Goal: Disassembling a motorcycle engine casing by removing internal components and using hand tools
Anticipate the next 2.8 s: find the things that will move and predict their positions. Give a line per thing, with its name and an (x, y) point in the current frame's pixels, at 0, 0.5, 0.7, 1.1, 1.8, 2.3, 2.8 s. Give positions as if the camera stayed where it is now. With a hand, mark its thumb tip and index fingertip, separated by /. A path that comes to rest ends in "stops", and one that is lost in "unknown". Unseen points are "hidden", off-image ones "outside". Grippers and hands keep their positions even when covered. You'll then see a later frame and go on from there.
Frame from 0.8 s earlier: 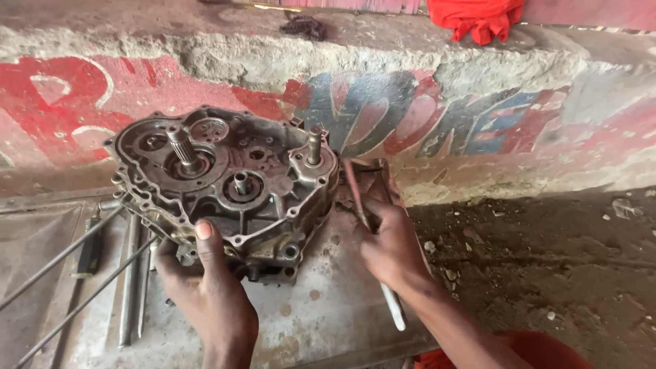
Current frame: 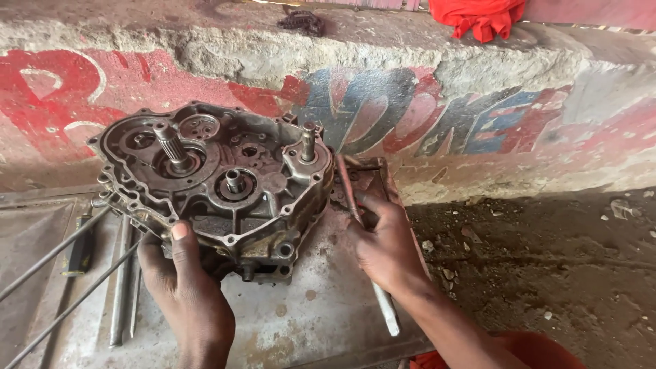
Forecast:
long steel bar tool: (367, 244) (397, 230) (379, 249) (365, 261) stops
left hand: (173, 231)/(170, 225) (181, 221)/(177, 229) (150, 213)/(151, 263) (116, 223)/(93, 201) (126, 236)/(99, 210) stops
right hand: (347, 227)/(344, 197) (378, 205)/(376, 176) (360, 230)/(356, 208) (336, 231)/(332, 227) (340, 228)/(334, 210) stops

